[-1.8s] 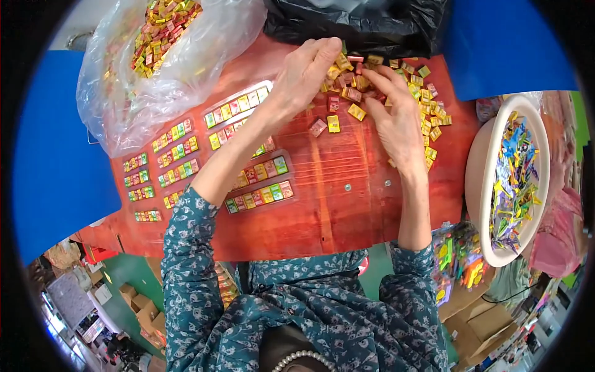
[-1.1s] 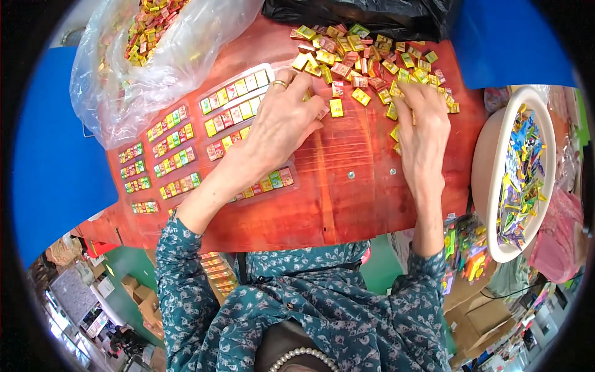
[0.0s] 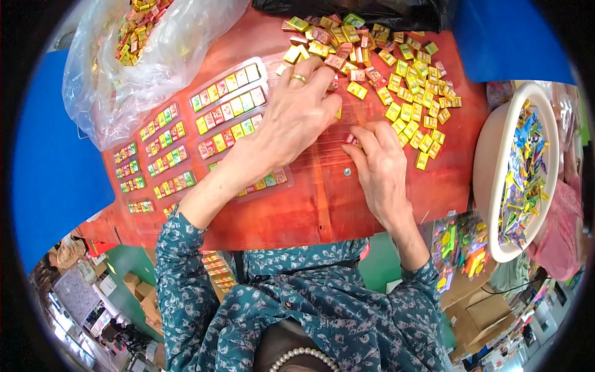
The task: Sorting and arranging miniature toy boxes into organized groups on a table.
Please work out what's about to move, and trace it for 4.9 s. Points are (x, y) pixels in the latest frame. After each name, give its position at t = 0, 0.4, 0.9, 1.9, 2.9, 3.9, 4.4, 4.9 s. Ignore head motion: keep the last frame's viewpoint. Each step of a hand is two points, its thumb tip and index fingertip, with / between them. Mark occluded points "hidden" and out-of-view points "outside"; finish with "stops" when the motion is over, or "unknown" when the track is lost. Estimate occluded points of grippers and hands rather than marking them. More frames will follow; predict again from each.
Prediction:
red miniature box: (353, 140) (356, 127) (347, 133) stops
handful of colorful miniature boxes: hidden hidden hidden hidden outside (335, 41) (335, 61) (335, 61)
large clear plastic bag of boxes: (145, 54) (145, 54) (145, 54) (129, 36) (136, 78) stops
left hand: (326, 119)/(332, 101) (323, 131)/(328, 113) (322, 93)/(320, 75) (218, 22)/(212, 6) outside (320, 16)/(338, 23) (278, 39)/(301, 32) (312, 109)/(315, 98)
right hand: (348, 147)/(354, 129) (352, 142)/(361, 111) (368, 81)/(373, 62) outside outside (344, 34)/(347, 32) (384, 60)/(380, 46) (373, 65)/(373, 50)

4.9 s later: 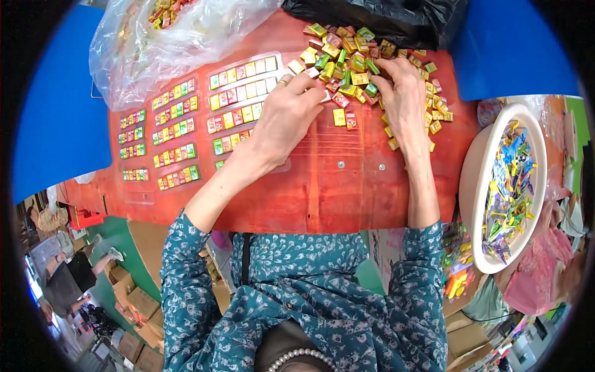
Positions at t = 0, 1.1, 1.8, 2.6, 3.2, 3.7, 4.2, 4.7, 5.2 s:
pink miniature box: hidden hidden hidden hidden (372, 100) (367, 113) (362, 126) stops
green miniature box: (371, 90) (373, 119) (409, 114) (419, 103) stops
left hand: (318, 105)/(322, 95) (346, 137)/(352, 114) (343, 141)/(344, 120) (344, 146)/(348, 117) (357, 145)/(355, 127) (333, 135)/(335, 116) (350, 145)/(348, 123) (343, 148)/(338, 112) (326, 143)/(325, 128)
right hand: (378, 75)/(379, 63) (373, 126)/(376, 111) (409, 126)/(417, 111) (361, 145)/(359, 121) (373, 111)/(374, 94) (351, 130)/(351, 108) (393, 108)/(395, 97) (379, 89)/(389, 79) (380, 92)/(389, 80)

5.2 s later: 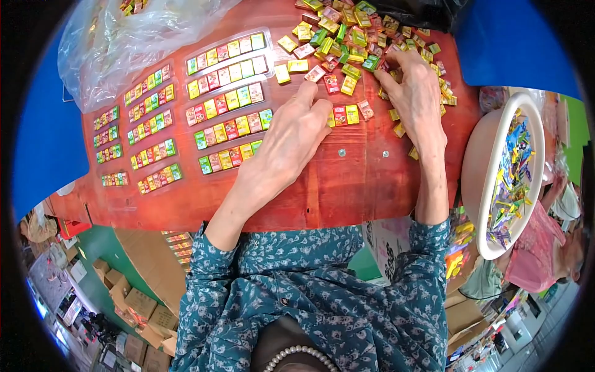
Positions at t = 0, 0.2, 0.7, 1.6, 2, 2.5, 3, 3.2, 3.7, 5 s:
red miniature box: (382, 67) (381, 75) (330, 113) hidden hidden hidden hidden hidden hidden (313, 113)
green miniature box: (370, 62) (370, 62) (370, 62) (370, 62) (370, 62) (370, 62) (370, 62) (372, 65) (375, 61) (384, 80)
left hand: (322, 129)/(322, 112) (323, 126)/(326, 103) (332, 133)/(338, 95) (317, 129)/(324, 96) (319, 126)/(325, 102) (322, 128)/(325, 95) (322, 129)/(326, 96) (324, 128)/(329, 95) (319, 129)/(327, 93) (310, 126)/(321, 93)
right hand: (381, 72)/(390, 60) (381, 83)/(390, 68) (332, 125)/(332, 101) (356, 128)/(359, 102) (352, 123)/(358, 106) (386, 120)/(394, 96) (378, 101)/(384, 83) (374, 74)/(378, 59) (380, 69)/(382, 57) (384, 90)/(390, 73)

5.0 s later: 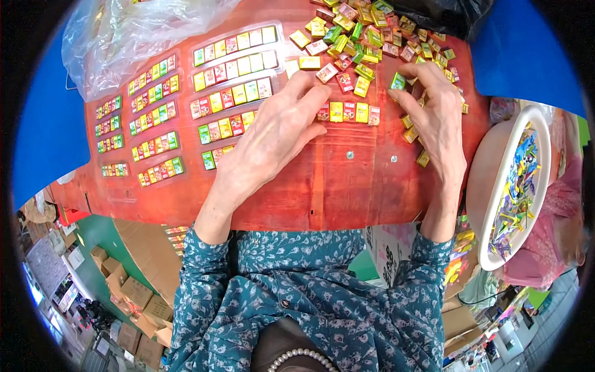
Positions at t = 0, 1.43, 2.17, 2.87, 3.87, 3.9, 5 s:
green miniature box: (398, 83) (312, 104) hidden hidden hidden hidden hidden
left hand: (319, 125)/(332, 92) (303, 114)/(303, 99) (303, 75)/(310, 65) (289, 110)/(299, 88) (317, 124)/(332, 99) (317, 123)/(332, 100) (315, 121)/(329, 95)
right hand: (396, 93)/(403, 76) (382, 120)/(387, 95) (369, 92)/(371, 78) (340, 126)/(341, 101) (361, 129)/(365, 101) stops

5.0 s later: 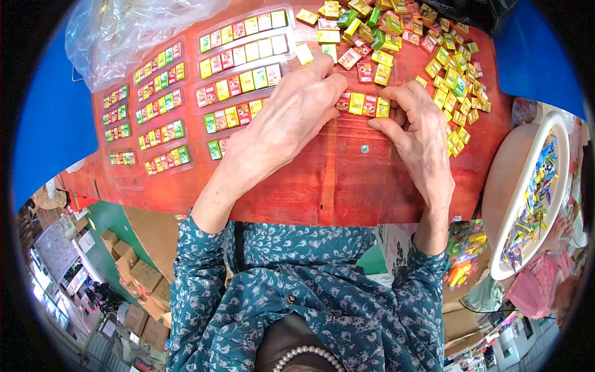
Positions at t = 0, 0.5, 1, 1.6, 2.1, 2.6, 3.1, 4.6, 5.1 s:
yellow miniature box: (420, 83) (420, 83) (420, 83) (404, 83) (402, 86) (407, 102) (407, 112) (414, 113) (414, 113)
pink miniature box: hidden hidden hidden hidden hidden hidden hidden (421, 43) (400, 109)
left hand: (329, 111)/(344, 83) (338, 109)/(341, 91) (334, 113)/(342, 87) (338, 110)/(345, 85) (338, 111)/(342, 90) (342, 110)/(341, 93) (341, 109)/(340, 92) (335, 111)/(346, 80) (337, 108)/(331, 94)
right hand: (376, 121)/(382, 94) (377, 119)/(382, 93) (410, 105)/(421, 84) (403, 94)/(408, 75) (450, 85)/(453, 70) (409, 112)/(411, 93) (408, 126)/(410, 105) (418, 49)/(426, 38) (399, 121)/(402, 100)

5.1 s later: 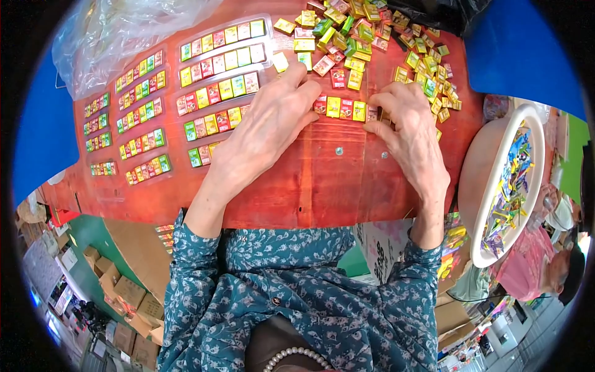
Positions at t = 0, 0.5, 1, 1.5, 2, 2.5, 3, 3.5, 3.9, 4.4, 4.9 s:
green miniature box: (430, 87) (430, 87) (426, 89) (389, 115) (383, 116) (389, 114) (389, 121) (380, 112) (373, 106) (373, 107) (364, 110)
pink miniature box: (372, 113) (371, 112) (371, 112) (371, 112) (371, 112) (380, 107) (373, 117) (370, 106) (391, 106) (381, 108) hidden
left hand: (311, 113)/(305, 100) (312, 113)/(307, 99) (313, 113)/(307, 100) (309, 114)/(323, 88) (314, 112)/(308, 100) (314, 112)/(308, 100) (314, 113)/(308, 99) (317, 114)/(309, 101) (317, 111)/(308, 99) (313, 115)/(322, 90) (322, 111)/(324, 95)
right hand: (371, 123)/(374, 103) (371, 121)/(379, 96) (426, 95)/(429, 77) (389, 125)/(388, 103) (386, 125)/(381, 103) (387, 116)/(391, 99) (379, 128)/(382, 108) (376, 117)/(382, 101) (390, 117)/(404, 106) (376, 121)/(379, 91) (355, 121)/(357, 95)

